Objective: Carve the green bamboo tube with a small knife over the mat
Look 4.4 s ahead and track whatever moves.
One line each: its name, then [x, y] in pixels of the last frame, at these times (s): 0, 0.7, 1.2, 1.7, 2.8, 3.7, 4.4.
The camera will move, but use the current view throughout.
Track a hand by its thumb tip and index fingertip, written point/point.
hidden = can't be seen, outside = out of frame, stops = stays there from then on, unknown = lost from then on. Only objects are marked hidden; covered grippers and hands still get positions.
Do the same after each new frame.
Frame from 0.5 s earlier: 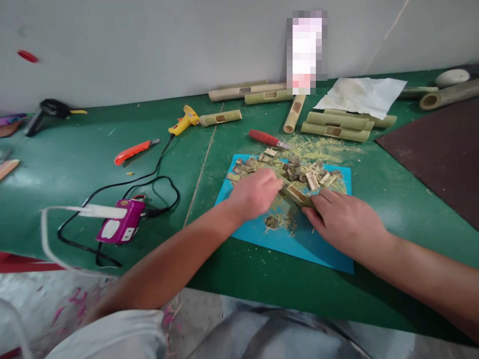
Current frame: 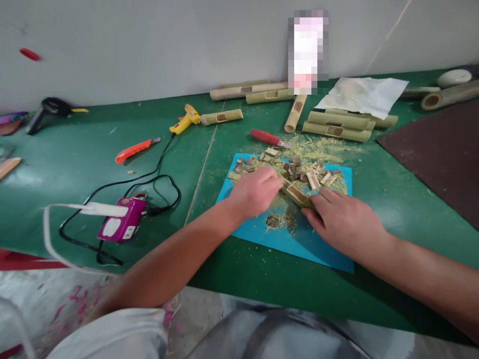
brown sandpaper sheet with blue-green backing: [443, 160] [443, 160] [443, 160] [443, 160] [443, 160] [443, 160] outside
left hand: [279, 183]/[276, 187] [270, 177]/[273, 177] [266, 174]/[270, 175] [278, 184]/[277, 186] [279, 180]/[276, 183] [263, 187]/[263, 184] [250, 168]/[260, 157]
right hand: [307, 206]/[316, 211] [310, 210]/[318, 214] [309, 207]/[313, 206] [308, 207]/[312, 206] [307, 207]/[313, 208] [388, 139]/[408, 136] [398, 140]/[412, 140]

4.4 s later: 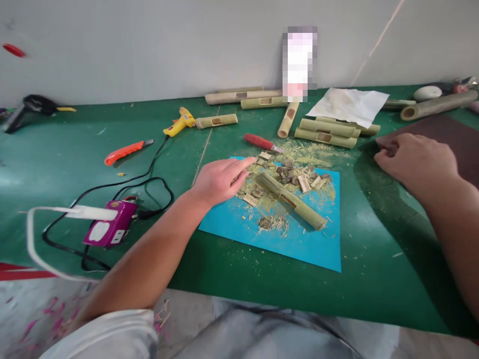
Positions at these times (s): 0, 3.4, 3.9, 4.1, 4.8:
brown sandpaper sheet with blue-green backing: [445, 135] hidden hidden hidden [322, 145]
left hand: [244, 171]/[254, 161] [234, 147]/[239, 144] [245, 161]/[241, 160] [236, 158]/[237, 154] [267, 179]/[265, 155]

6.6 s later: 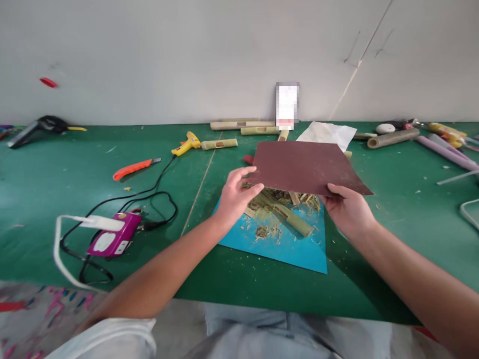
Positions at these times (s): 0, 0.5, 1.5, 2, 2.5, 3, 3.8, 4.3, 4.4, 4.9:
brown sandpaper sheet with blue-green backing: [303, 168] [299, 165] [298, 164] [307, 161] [314, 159] [322, 156] [313, 160] [319, 174] stops
left hand: [263, 185]/[257, 171] [258, 179]/[255, 186] [265, 185]/[259, 177] [267, 186]/[252, 165] [266, 183]/[249, 164] [283, 198]/[278, 205] [275, 188]/[275, 204] [274, 188]/[274, 206] [276, 191]/[275, 206] [277, 191]/[273, 205]
right hand: [329, 185]/[338, 175] [331, 181]/[330, 177] [320, 182]/[316, 181] [323, 183]/[322, 187] [323, 184]/[323, 186] [326, 184]/[329, 186] [325, 184]/[323, 185] [304, 200]/[300, 198] [305, 199]/[302, 196] [315, 192]/[310, 192]

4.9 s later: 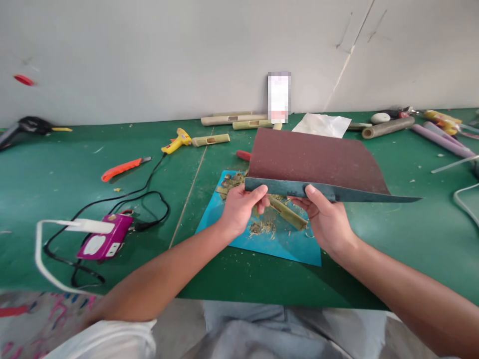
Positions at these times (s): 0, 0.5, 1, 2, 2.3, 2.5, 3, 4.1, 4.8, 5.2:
brown sandpaper sheet with blue-green backing: [314, 166] [314, 170] [312, 173] [292, 179] [294, 174] [297, 177] [285, 184] [276, 177] [267, 176] [261, 173]
left hand: [269, 186]/[266, 200] [266, 185]/[262, 201] [259, 183]/[261, 203] [264, 189]/[260, 206] [267, 190]/[267, 206] [274, 193]/[274, 210] [262, 191]/[262, 215] [267, 193]/[268, 209] [257, 185]/[260, 206] [257, 182]/[259, 201]
right hand: [308, 186]/[303, 185] [306, 186]/[300, 190] [308, 188]/[301, 191] [312, 188]/[300, 191] [307, 187]/[296, 200] [303, 191]/[293, 206] [311, 190]/[295, 205] [316, 186]/[304, 202] [318, 190]/[325, 172] [310, 189]/[310, 201]

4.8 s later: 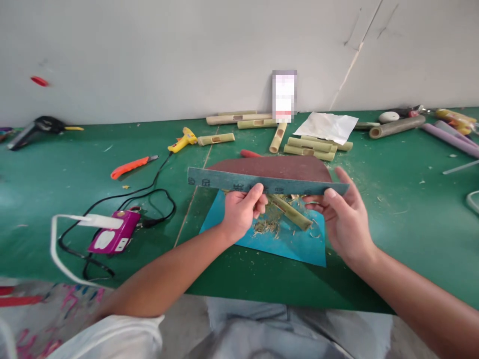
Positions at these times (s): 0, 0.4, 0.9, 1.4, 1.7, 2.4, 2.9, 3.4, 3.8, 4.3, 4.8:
brown sandpaper sheet with blue-green backing: [272, 175] [266, 172] [265, 173] [264, 173] [264, 173] [264, 175] [256, 175] [247, 179] [253, 183] [258, 183] [261, 184]
left hand: [262, 183]/[265, 205] [262, 181]/[263, 200] [261, 180]/[263, 199] [265, 181]/[265, 201] [269, 184]/[268, 204] [278, 191]/[275, 211] [279, 193]/[277, 211] [279, 194]/[271, 218] [283, 198]/[276, 216] [279, 194]/[276, 219] [292, 208]/[284, 227]
right hand: [325, 189]/[331, 171] [316, 189]/[315, 201] [311, 193]/[308, 205] [306, 196]/[303, 208] [305, 196]/[302, 208] [303, 199]/[299, 208] [307, 197]/[301, 208] [315, 191]/[311, 182] [305, 200]/[300, 210] [299, 201]/[301, 211] [295, 205]/[305, 222]

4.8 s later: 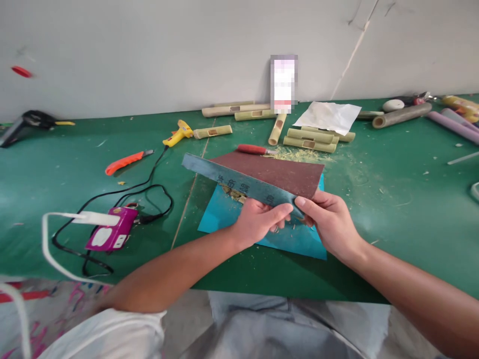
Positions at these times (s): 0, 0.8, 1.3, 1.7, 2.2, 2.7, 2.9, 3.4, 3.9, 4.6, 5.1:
brown sandpaper sheet with blue-green backing: [260, 177] [257, 179] [259, 179] [254, 178] [259, 179] [266, 177] stops
left hand: [292, 202]/[283, 222] [294, 210]/[283, 228] [305, 221]/[293, 227] [302, 217]/[286, 230] [277, 188]/[268, 219] [238, 162]/[239, 189] [238, 163]/[237, 190] [224, 159]/[228, 186] [213, 156]/[215, 180] [198, 156]/[206, 175] [197, 152]/[202, 174]
right hand: [295, 199]/[305, 216] [304, 189]/[307, 213] [303, 190]/[306, 213] [298, 196]/[303, 216] [298, 200]/[305, 216] [306, 194]/[315, 210] [305, 197]/[314, 213] [306, 198]/[316, 214] [307, 199]/[314, 214] [312, 200]/[324, 216] [321, 186]/[315, 204]

